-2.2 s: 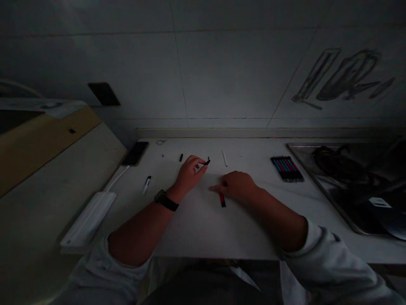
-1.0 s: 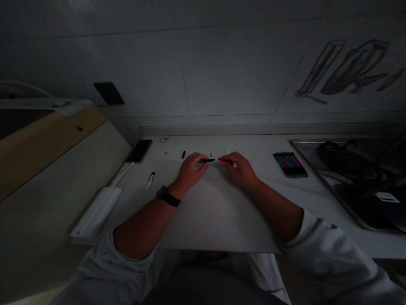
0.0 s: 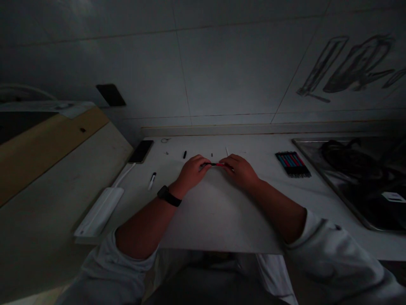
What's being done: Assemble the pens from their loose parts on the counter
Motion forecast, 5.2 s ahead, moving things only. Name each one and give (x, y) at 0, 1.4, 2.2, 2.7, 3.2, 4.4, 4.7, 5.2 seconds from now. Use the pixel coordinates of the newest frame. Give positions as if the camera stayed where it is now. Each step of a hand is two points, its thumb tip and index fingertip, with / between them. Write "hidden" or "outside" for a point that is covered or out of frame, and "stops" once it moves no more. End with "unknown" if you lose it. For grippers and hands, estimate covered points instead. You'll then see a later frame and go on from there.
red pen barrel: (225, 165) (223, 178) (223, 178) (223, 178) (223, 178) (223, 178) (225, 176) (233, 155)
black pen grip section: (211, 164) (207, 159) (208, 160) (212, 163) (217, 168) (209, 157) stops
thin white pen refill: (227, 151) (227, 151) (230, 160) (224, 163) (222, 167) (216, 153) stops
left hand: (210, 165)/(211, 165) (206, 162)/(207, 161) (206, 162)/(207, 161) (211, 165)/(212, 164) (215, 169)/(216, 168) (207, 160)/(208, 159) stops
right hand: (224, 166)/(219, 165) (236, 166)/(232, 166) (235, 169)/(233, 169) (226, 164)/(224, 166) (220, 172)/(217, 163) (226, 162)/(228, 156) (221, 180)/(221, 179) (230, 157)/(230, 156)

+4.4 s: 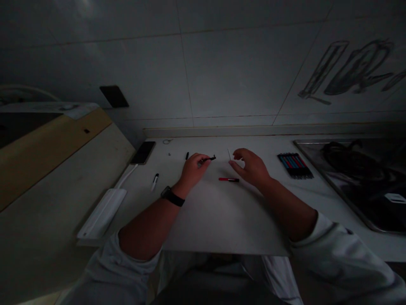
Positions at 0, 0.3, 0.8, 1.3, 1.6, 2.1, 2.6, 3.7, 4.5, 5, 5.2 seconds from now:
red pen barrel: (229, 180) (229, 178) (237, 157) (235, 161) (232, 165) (230, 167) (231, 166) (231, 167) (230, 168) (227, 159) (228, 157)
black pen grip section: (211, 158) (210, 157) (211, 157) (213, 161) (218, 165) (219, 166) (218, 166) (219, 167) (218, 168) (215, 162) (217, 164)
left hand: (209, 161)/(210, 160) (207, 160)/(207, 158) (208, 160)/(209, 159) (211, 164)/(212, 162) (215, 167)/(216, 167) (215, 167)/(215, 170) (213, 166)/(213, 168) (214, 167)/(215, 167) (214, 169)/(215, 169) (211, 163)/(211, 164) (215, 167)/(214, 167)
right hand: (229, 164)/(230, 157) (224, 182)/(224, 180) (233, 159)/(233, 158) (230, 161)/(229, 162) (227, 165)/(226, 165) (225, 168)/(224, 167) (226, 166)/(225, 166) (226, 167)/(225, 167) (226, 169)/(224, 168) (229, 163)/(231, 159) (231, 159)/(233, 157)

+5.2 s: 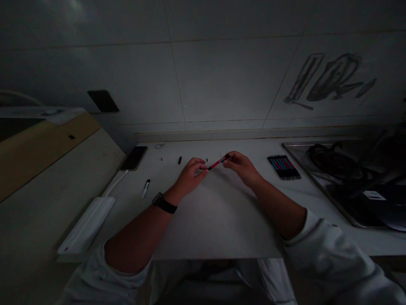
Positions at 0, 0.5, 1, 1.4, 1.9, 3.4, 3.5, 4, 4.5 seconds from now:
red pen barrel: (219, 161) (222, 164) (253, 144) (270, 152) hidden (270, 166) stops
black pen grip section: (209, 168) (217, 175) (249, 159) (271, 164) hidden (277, 177) stops
white pen barrel: (146, 188) (146, 188) (146, 188) (146, 188) (146, 188) (146, 188) (146, 188) (145, 188) (193, 178)
left hand: (207, 171)/(207, 171) (213, 182)/(213, 179) (211, 178)/(211, 176) (211, 178)/(211, 177) (211, 178)/(211, 177) (191, 164)/(192, 159) (180, 162)/(179, 157) (146, 194)/(141, 200) (188, 176)/(187, 175)
right hand: (223, 162)/(225, 160) (223, 163)/(225, 162) (250, 143)/(255, 135) (269, 147)/(270, 142) (265, 160)/(264, 157) (218, 181)/(215, 184) (219, 181)/(216, 182) (224, 174)/(220, 174) (238, 161)/(237, 151)

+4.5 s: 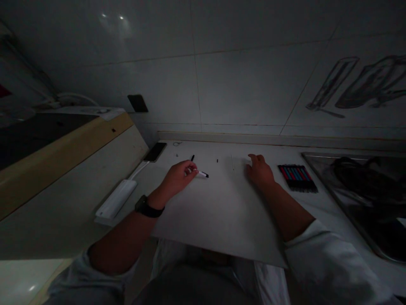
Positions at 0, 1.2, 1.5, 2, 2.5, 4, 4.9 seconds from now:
white pen barrel: (200, 174) (212, 169) (213, 172) (219, 171) (220, 173) (221, 188) (223, 194)
left hand: (197, 172)/(196, 171) (212, 161)/(209, 159) (215, 166)/(212, 160) (218, 175)/(222, 170) (220, 177)/(222, 171) (178, 156)/(180, 149) (184, 150)/(185, 149)
right hand: (249, 165)/(249, 155) (235, 165)/(235, 167) (228, 167)/(232, 167) (223, 172)/(225, 171) (223, 173)/(221, 174) (225, 191)/(219, 190) (207, 163)/(202, 159)

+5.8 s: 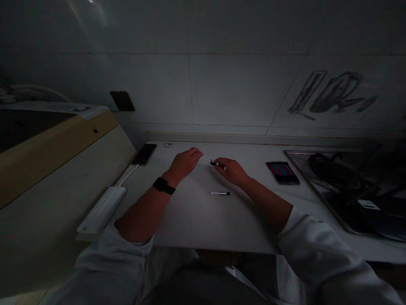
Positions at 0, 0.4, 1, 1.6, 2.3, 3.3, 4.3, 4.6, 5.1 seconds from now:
black pen grip section: (214, 164) (219, 169) (219, 170) (218, 169) (218, 168) (219, 169) (202, 158) (204, 159) (206, 161)
small metal pen tip: (198, 161) (213, 166) (213, 168) (213, 168) (211, 167) (212, 168) hidden hidden hidden
left hand: (198, 158)/(202, 158) (209, 167)/(211, 168) (210, 170)/(212, 171) (210, 171)/(211, 171) (209, 170)/(210, 171) (210, 171)/(211, 171) (202, 161)/(203, 161) (203, 162)/(204, 162) (206, 164)/(206, 163)
right hand: (215, 167)/(213, 165) (219, 172)/(218, 171) (219, 173)/(217, 171) (218, 171)/(216, 169) (221, 172)/(219, 170) (221, 172)/(220, 170) (220, 165)/(216, 163) (213, 160)/(211, 161) (218, 159)/(213, 157)

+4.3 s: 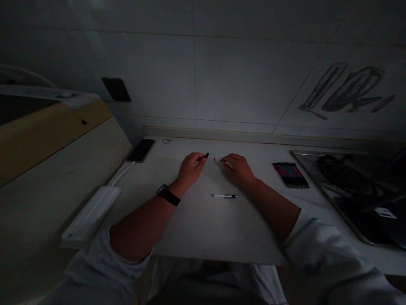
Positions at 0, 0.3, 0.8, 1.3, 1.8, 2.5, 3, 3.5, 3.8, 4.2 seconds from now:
black pen grip section: (206, 157) (207, 158) (209, 160) (213, 166) (217, 168) (213, 162) (213, 164) (210, 162) (210, 163) (213, 168)
thin white pen refill: (231, 158) (231, 158) (231, 158) (231, 158) (231, 158) (231, 158) (227, 160) (224, 161) (222, 162) (221, 167)
tiny dark pen insert: (214, 159) (216, 158) (219, 156) (224, 162) (221, 165) hidden hidden hidden hidden hidden
left hand: (205, 160)/(206, 160) (206, 160)/(206, 161) (209, 163)/(209, 163) (213, 168)/(213, 169) (215, 172)/(214, 172) (212, 166)/(212, 166) (212, 167)/(212, 167) (209, 166)/(208, 164) (209, 166)/(209, 164) (213, 170)/(212, 169)
right hand: (223, 165)/(219, 163) (216, 159)/(213, 159) (222, 158)/(216, 156) (224, 164)/(224, 162) (222, 165)/(224, 164) (238, 153)/(235, 151) (234, 164)/(231, 164) (229, 162)/(226, 162) (227, 163)/(223, 164) (223, 168)/(219, 168)

